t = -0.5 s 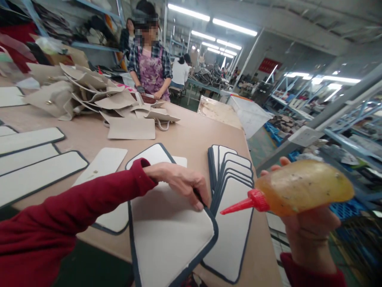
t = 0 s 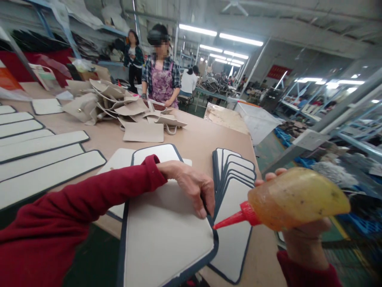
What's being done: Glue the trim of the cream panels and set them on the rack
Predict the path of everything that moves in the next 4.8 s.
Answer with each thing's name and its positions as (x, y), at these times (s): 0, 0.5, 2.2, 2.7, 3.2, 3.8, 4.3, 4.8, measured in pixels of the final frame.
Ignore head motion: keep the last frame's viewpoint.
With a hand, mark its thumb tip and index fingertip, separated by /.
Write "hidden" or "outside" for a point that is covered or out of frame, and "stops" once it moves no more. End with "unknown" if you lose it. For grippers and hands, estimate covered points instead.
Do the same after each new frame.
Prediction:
cream panel with dark trim: (166, 223) (158, 236) (165, 211) (160, 209) (159, 204) (159, 196) (157, 191) (163, 202)
yellow glue bottle with red nozzle: (292, 199) hidden (291, 200) (290, 207) (291, 213) (289, 213) (291, 210) (289, 203)
left hand: (207, 227)/(207, 230) (204, 243)/(209, 243) (199, 181)/(196, 186) (196, 177)/(197, 183) (196, 173)/(197, 179) (190, 166)/(193, 169) (187, 157)/(189, 160) (188, 155)/(184, 155)

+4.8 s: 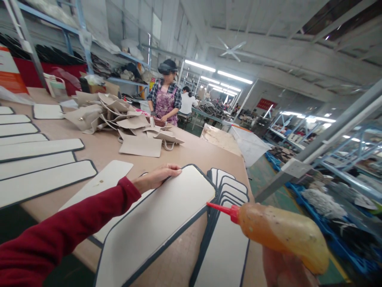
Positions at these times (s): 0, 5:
cream panel with dark trim: (156, 223) (168, 188)
left hand: (186, 174)/(182, 174) (158, 154)/(160, 154)

